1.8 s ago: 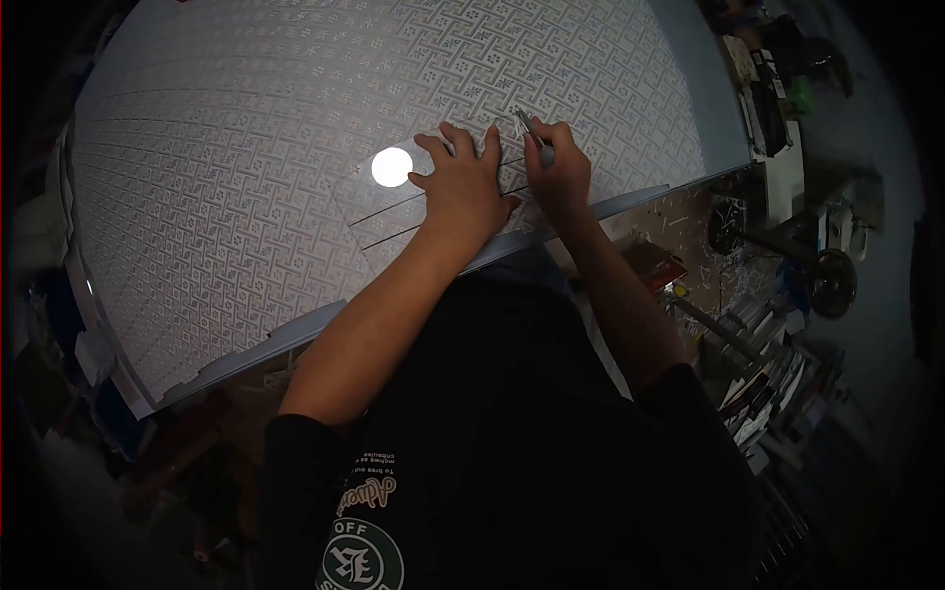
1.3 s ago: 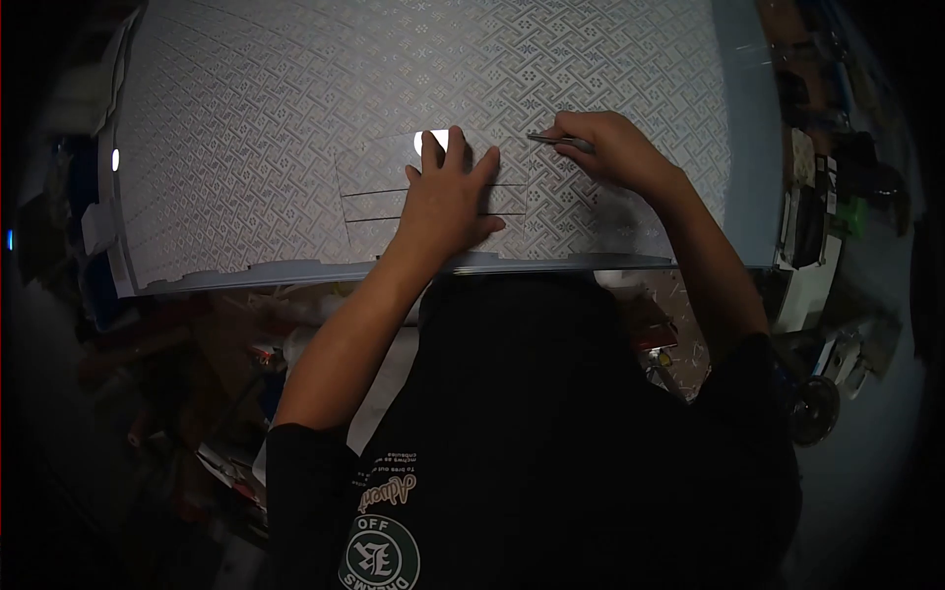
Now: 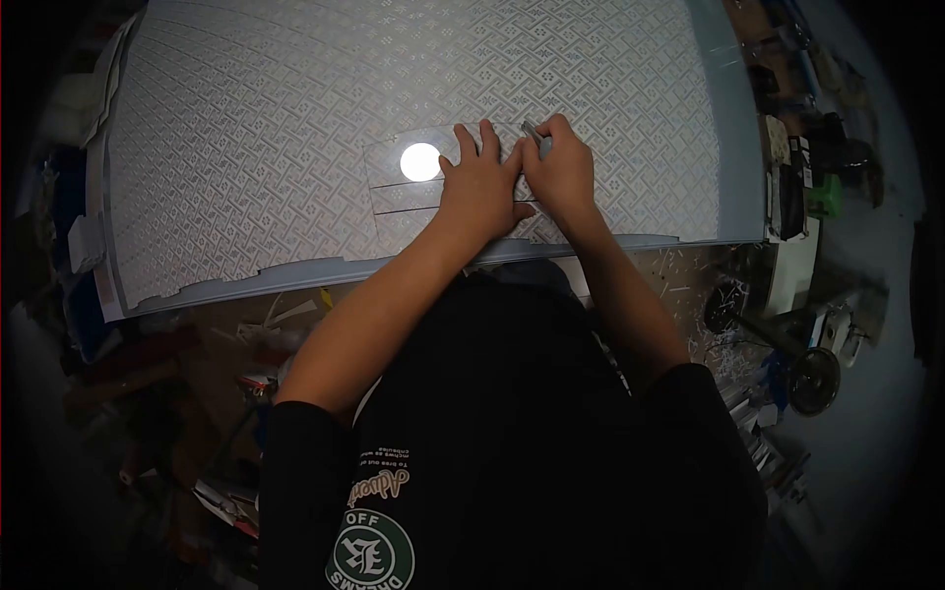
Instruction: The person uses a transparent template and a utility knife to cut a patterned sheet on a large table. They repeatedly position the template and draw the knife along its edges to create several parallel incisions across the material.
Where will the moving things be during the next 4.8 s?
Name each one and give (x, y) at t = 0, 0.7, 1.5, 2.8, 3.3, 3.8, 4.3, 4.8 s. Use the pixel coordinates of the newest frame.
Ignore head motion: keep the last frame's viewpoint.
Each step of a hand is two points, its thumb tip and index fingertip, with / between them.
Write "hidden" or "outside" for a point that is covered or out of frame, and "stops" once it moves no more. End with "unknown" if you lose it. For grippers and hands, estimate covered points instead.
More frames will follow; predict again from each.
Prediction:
grey utility knife: (536, 137) (551, 124) (417, 122) (429, 95) (577, 224) (573, 230) (570, 232) (521, 232)
left hand: (528, 211)/(522, 140) (524, 210)/(496, 140) (524, 212)/(494, 142) (525, 215)/(485, 143) (518, 209)/(458, 141) (508, 206)/(457, 141) (508, 203)/(436, 139) (468, 205)/(431, 149)
right hand: (525, 139)/(540, 132) (547, 133)/(551, 124) (415, 131)/(410, 118) (430, 110)/(430, 97) (575, 231)/(565, 222) (573, 236)/(571, 225) (570, 237)/(571, 228) (521, 236)/(516, 229)

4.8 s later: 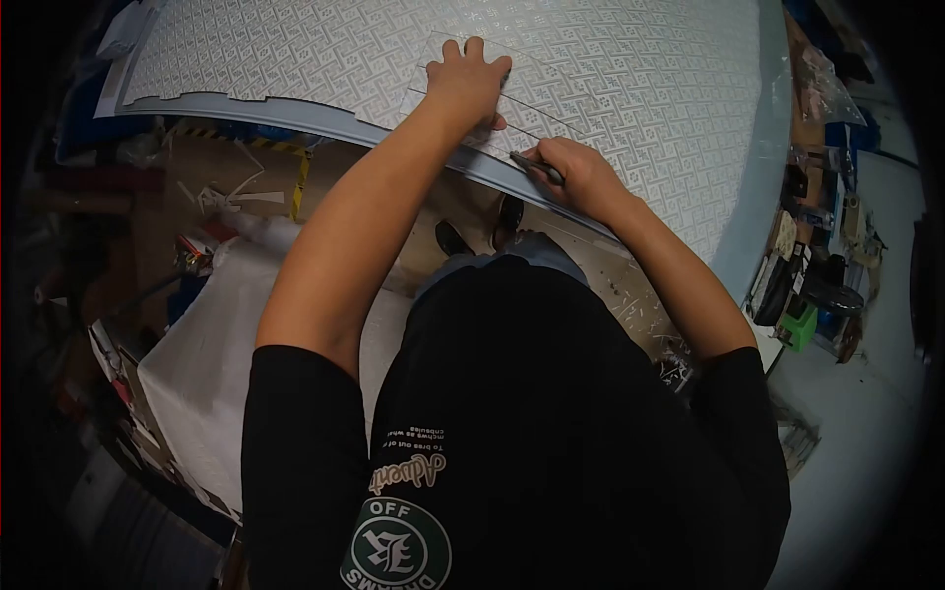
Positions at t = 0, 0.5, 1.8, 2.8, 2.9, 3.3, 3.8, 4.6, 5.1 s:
grey utility knife: (537, 167) (480, 139) (412, 130) (408, 86) (409, 82) (424, 45) (460, 52) (455, 68) (485, 201)
left hand: (498, 125)/(493, 62) (435, 101)/(465, 50) (435, 93)/(476, 50) (446, 69)/(507, 59) (454, 59)/(507, 56) (459, 50)/(522, 55) (479, 57)/(525, 78) (485, 49)/(522, 59) unknown
right hand: (535, 170)/(535, 160) (476, 144)/(478, 132) (405, 137)/(409, 125) (403, 87)/(410, 85) (405, 80)/(413, 78) (418, 47)/(428, 43) (451, 46)/(467, 49) (447, 64)/(464, 64) (481, 188)/(494, 194)

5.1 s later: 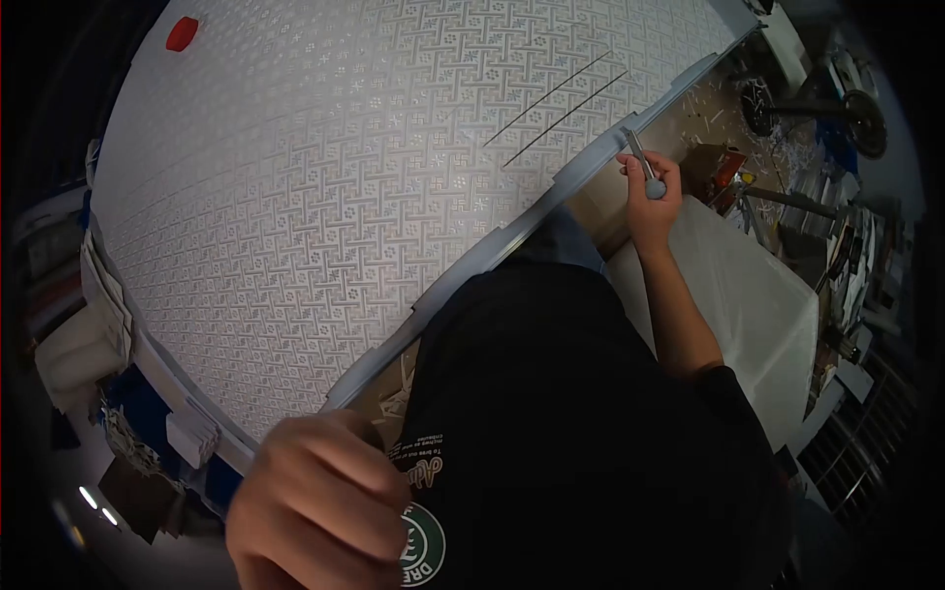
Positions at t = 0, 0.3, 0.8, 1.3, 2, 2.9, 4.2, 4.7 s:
grey utility knife: (642, 164) (643, 114) (687, 59) (676, 19) stops
transparent template with two dark lines: (546, 96) (546, 96) (546, 96) (546, 96) (546, 96) (489, 34) (479, 30) (479, 30)
left hand: (344, 586)/(352, 578) outside (819, 466)/(864, 390) (866, 406)/(893, 344) (772, 465)/(818, 424) (502, 95)/(461, 56) (491, 84)/(449, 52) unknown
right hand: (630, 160)/(639, 153) (632, 116)/(637, 107) (677, 62)/(681, 49) (664, 22)/(664, 8) (663, 24)/(666, 6) stops

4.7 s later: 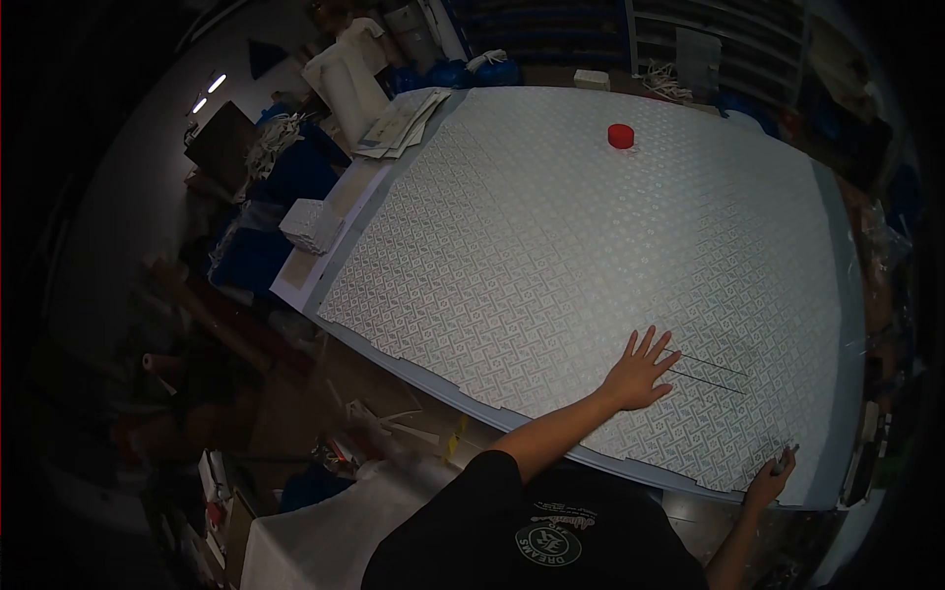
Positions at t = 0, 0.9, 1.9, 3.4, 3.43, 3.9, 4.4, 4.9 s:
grey utility knife: (783, 460) (783, 460) (757, 391) (748, 382) stops
right hand: (775, 463)/(790, 449) (775, 461)/(789, 448) (732, 410)/(754, 377) (728, 392)/(739, 377) stops

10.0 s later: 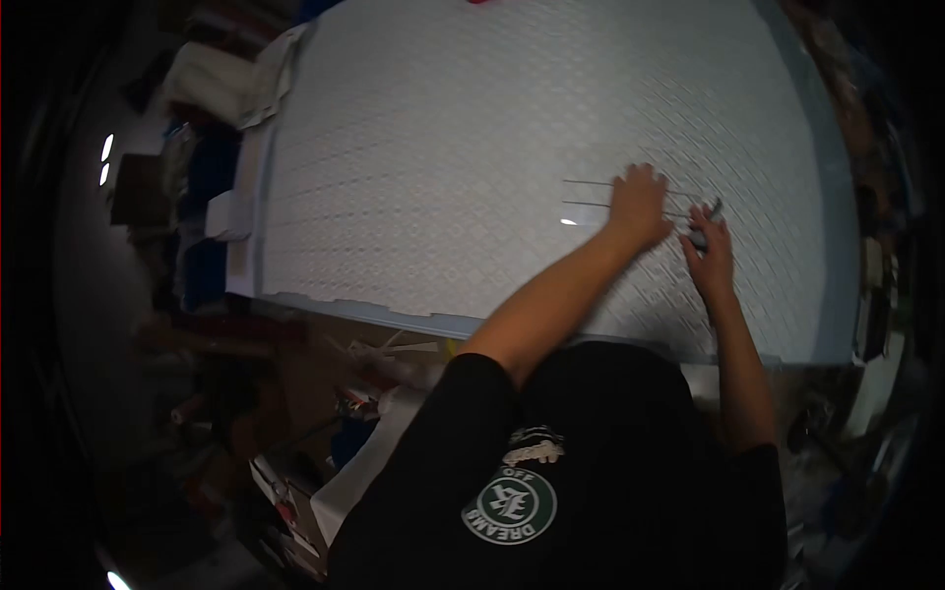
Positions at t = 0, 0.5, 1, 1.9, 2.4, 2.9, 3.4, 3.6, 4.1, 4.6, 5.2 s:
grey utility knife: (704, 226) (736, 250) (714, 259) (713, 252) (710, 253) (713, 184) (720, 174) (722, 163) (707, 158) (696, 165) (696, 166)
left hand: (664, 223)/(656, 186) (672, 231)/(665, 169) (673, 230)/(669, 168) (672, 229)/(670, 162) (673, 228)/(670, 163) (671, 229)/(670, 163) (670, 229)/(673, 164) (666, 229)/(673, 165) (667, 228)/(674, 165) (670, 230)/(674, 164) (669, 229)/(663, 164)
right hand: (683, 239)/(691, 210) (729, 244)/(739, 236) (708, 262)/(715, 255) (708, 258)/(716, 251) (705, 257)/(714, 253) (706, 183)/(715, 179) (716, 181)/(719, 173) (719, 169)/(722, 162) (702, 167)/(702, 159) (690, 166)/(698, 162) (692, 167)/(699, 161)

